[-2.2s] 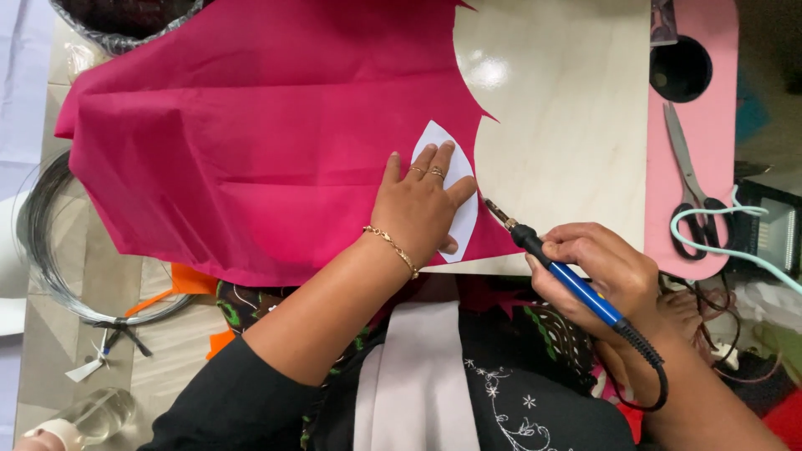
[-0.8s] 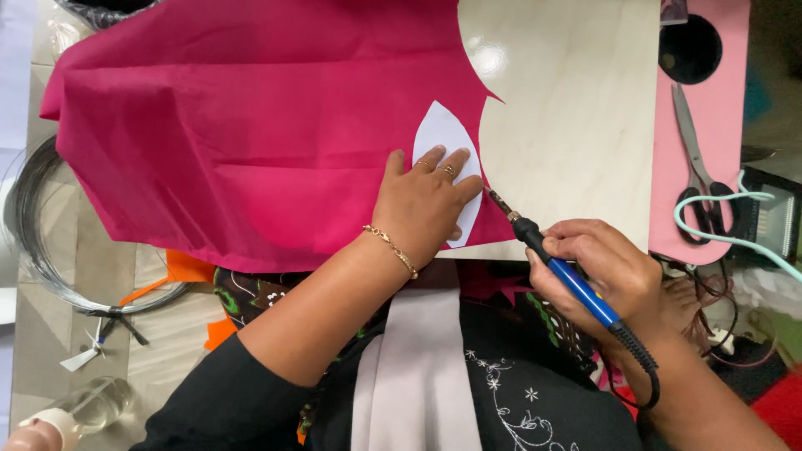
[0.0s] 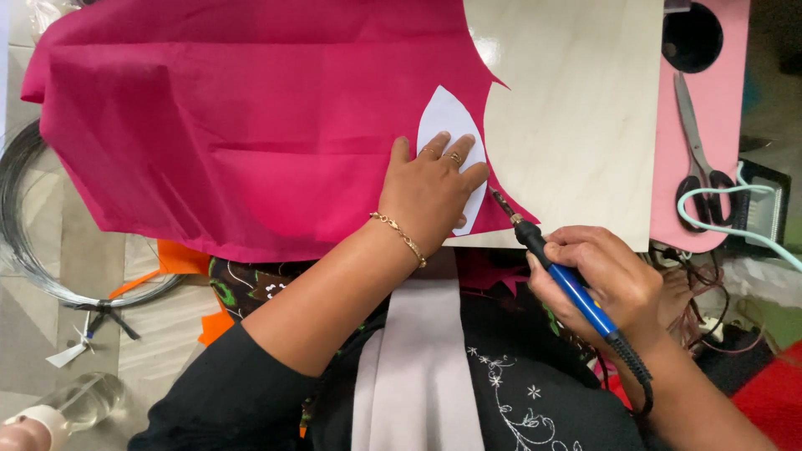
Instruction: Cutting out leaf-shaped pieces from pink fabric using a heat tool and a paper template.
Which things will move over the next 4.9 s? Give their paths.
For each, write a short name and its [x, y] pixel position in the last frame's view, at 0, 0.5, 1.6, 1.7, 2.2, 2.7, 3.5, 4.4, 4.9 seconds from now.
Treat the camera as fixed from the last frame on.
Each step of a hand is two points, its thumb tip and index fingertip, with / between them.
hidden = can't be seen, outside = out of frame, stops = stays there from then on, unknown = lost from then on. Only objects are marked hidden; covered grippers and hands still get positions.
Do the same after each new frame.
blue soldering iron: [558, 272] [552, 285] [536, 304] [533, 306] [524, 315] [519, 325] [512, 338] [556, 200] [615, 150]
triangular pink fabric scrap: [500, 218] [500, 218] [500, 218] [500, 218] [500, 218] [500, 218] [500, 218] [497, 213] [545, 181]
left hand: [458, 218]/[473, 174] [457, 216]/[474, 177] [451, 195]/[478, 176] [450, 193]/[477, 178] [453, 189]/[478, 175] [454, 191]/[480, 174] [452, 190]/[477, 177] [456, 223]/[476, 181] [455, 225]/[467, 184]
right hand: [530, 254]/[554, 258] [524, 264]/[546, 270] [516, 282]/[533, 288] [509, 286]/[531, 293] [501, 296]/[523, 301] [498, 307]/[519, 313] [488, 319]/[509, 324] [503, 193]/[550, 168] [552, 160]/[608, 125]

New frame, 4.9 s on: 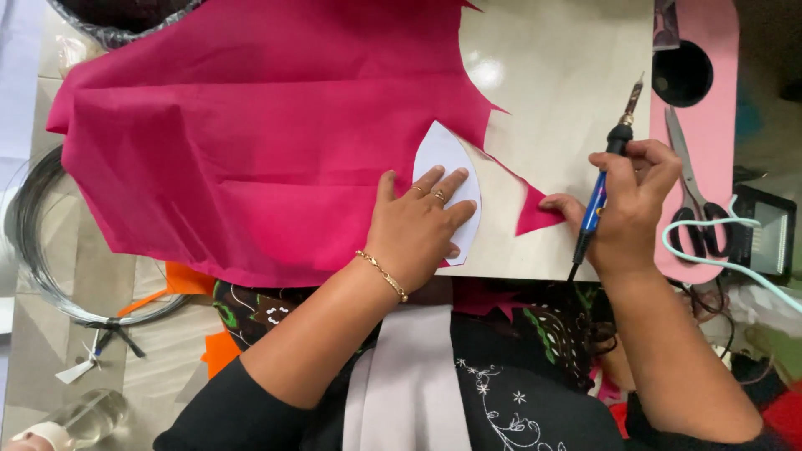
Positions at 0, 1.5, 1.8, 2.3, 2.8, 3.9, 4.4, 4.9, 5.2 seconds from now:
blue soldering iron: [603, 184] [469, 135] [461, 141] [453, 145] [458, 143] [457, 134] [460, 129] [463, 125] [463, 123]
triangular pink fabric scrap: [536, 212] [517, 202] stops
left hand: [450, 252]/[462, 213] [511, 277]/[469, 203] [513, 278]/[467, 204] [512, 278]/[467, 205] [513, 277]/[464, 201] [518, 270]/[465, 212] [521, 262]/[465, 206] [528, 266]/[467, 199] [531, 257]/[457, 186]
right hand: [543, 192]/[596, 160] [428, 155]/[448, 144] [424, 161]/[442, 147] [418, 161]/[431, 154] [420, 159]/[435, 149] [422, 147]/[435, 139] [427, 141]/[437, 134] [431, 133]/[439, 129] [429, 133]/[438, 131]

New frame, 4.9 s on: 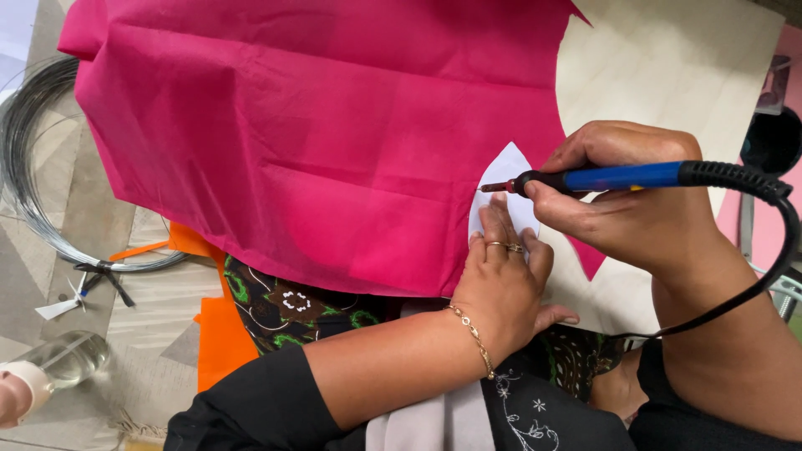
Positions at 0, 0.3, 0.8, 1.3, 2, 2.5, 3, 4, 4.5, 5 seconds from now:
blue soldering iron: [580, 180] [582, 180] [583, 176] [587, 169] [592, 164] [597, 158] [603, 155] [611, 147] [616, 143] [619, 140]
left hand: [574, 316]/[527, 232] [582, 310]/[523, 220] [582, 308]/[524, 215] [584, 302]/[526, 207] [584, 295]/[527, 205] [586, 295]/[528, 196] [588, 292]/[526, 191] [591, 285]/[520, 186] [589, 280]/[517, 185] [593, 273]/[516, 174]
right hand: [536, 178]/[550, 178] [536, 178]/[549, 180] [535, 171]/[553, 173] [540, 168]/[558, 167] [543, 161]/[560, 163] [545, 153]/[568, 160] [553, 146]/[572, 153] [562, 138]/[581, 148] [564, 136]/[588, 142] [569, 134]/[588, 141]

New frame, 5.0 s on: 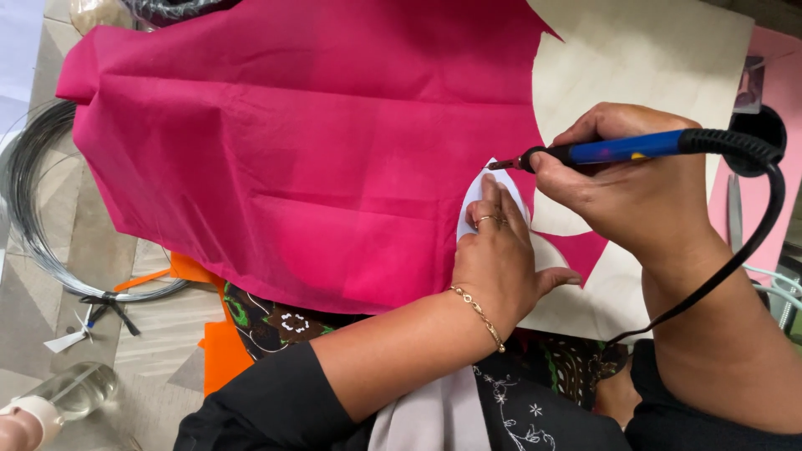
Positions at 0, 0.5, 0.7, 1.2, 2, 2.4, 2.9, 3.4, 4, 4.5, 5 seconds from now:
blue soldering iron: [585, 153] [588, 149] [590, 148] [593, 144] [598, 139] [599, 139] [603, 139] [613, 155] [627, 194] [627, 201] [643, 225]
left hand: [581, 279]/[499, 186] [578, 278]/[502, 183] [578, 278]/[502, 183] [578, 278]/[502, 182] [577, 277]/[501, 183] [577, 276]/[501, 182] [564, 260]/[503, 181] [494, 220]/[497, 175] [494, 222]/[499, 177] [494, 221]/[498, 177] [495, 212]/[498, 176]
right hand: [538, 149]/[557, 155] [542, 147]/[560, 150] [542, 146]/[560, 149] [545, 142]/[566, 145] [550, 138]/[570, 140] [552, 137]/[571, 140] [552, 139]/[572, 141] [560, 152]/[580, 147] [572, 183]/[597, 179] [575, 187]/[606, 188] [589, 205]/[623, 209]

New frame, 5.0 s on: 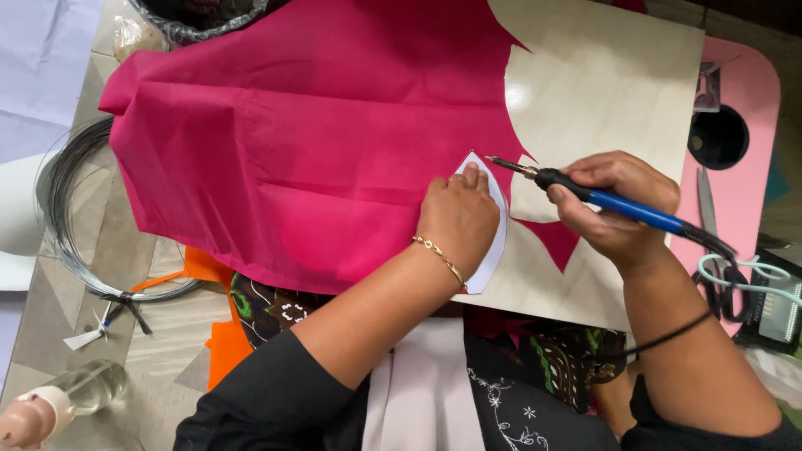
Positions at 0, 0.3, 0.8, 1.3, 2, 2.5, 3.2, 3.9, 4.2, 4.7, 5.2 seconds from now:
blue soldering iron: [597, 198] [632, 267] [533, 336] [490, 310] [468, 298] [472, 294] [477, 298] [479, 310] [481, 314] [486, 318] [495, 326]
left hand: [478, 207]/[481, 174] [455, 190]/[463, 204] [461, 170]/[467, 191] [479, 175]/[477, 192] [486, 181]/[486, 196] [480, 183]/[481, 198] [474, 191]/[474, 201] [466, 194]/[466, 203] [464, 197]/[465, 205] [464, 209]/[468, 208] [453, 210]/[458, 211]
right hand: [550, 184]/[578, 185] [584, 232]/[613, 240] [497, 298]/[522, 319] [461, 273]/[481, 290] [445, 265]/[462, 278] [449, 265]/[464, 278] [450, 268]/[467, 282] [451, 283]/[471, 292] [455, 287]/[472, 297] [458, 289]/[478, 299] [463, 296]/[485, 309]

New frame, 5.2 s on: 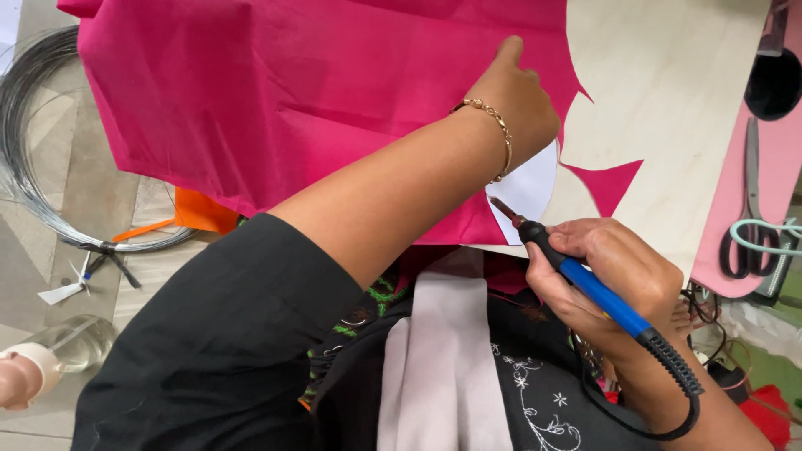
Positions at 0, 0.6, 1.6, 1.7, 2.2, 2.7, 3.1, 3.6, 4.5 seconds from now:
blue soldering iron: [571, 269] [584, 273] [599, 277] [600, 278] [595, 279] [592, 278] [597, 285] [602, 292] [611, 308]
left hand: [495, 148]/[501, 150] [490, 148]/[495, 155] [486, 179]/[492, 157] [487, 179]/[492, 156] [487, 175]/[494, 155] [490, 178]/[494, 156] [483, 172]/[493, 156] [482, 172]/[490, 157] [491, 200]/[493, 159]
right hand: [530, 238]/[560, 251] [539, 245]/[567, 252] [551, 252]/[578, 259] [551, 254]/[583, 261] [547, 252]/[580, 260] [543, 254]/[575, 259] [550, 263]/[581, 269] [553, 272]/[587, 278] [560, 283]/[591, 292]

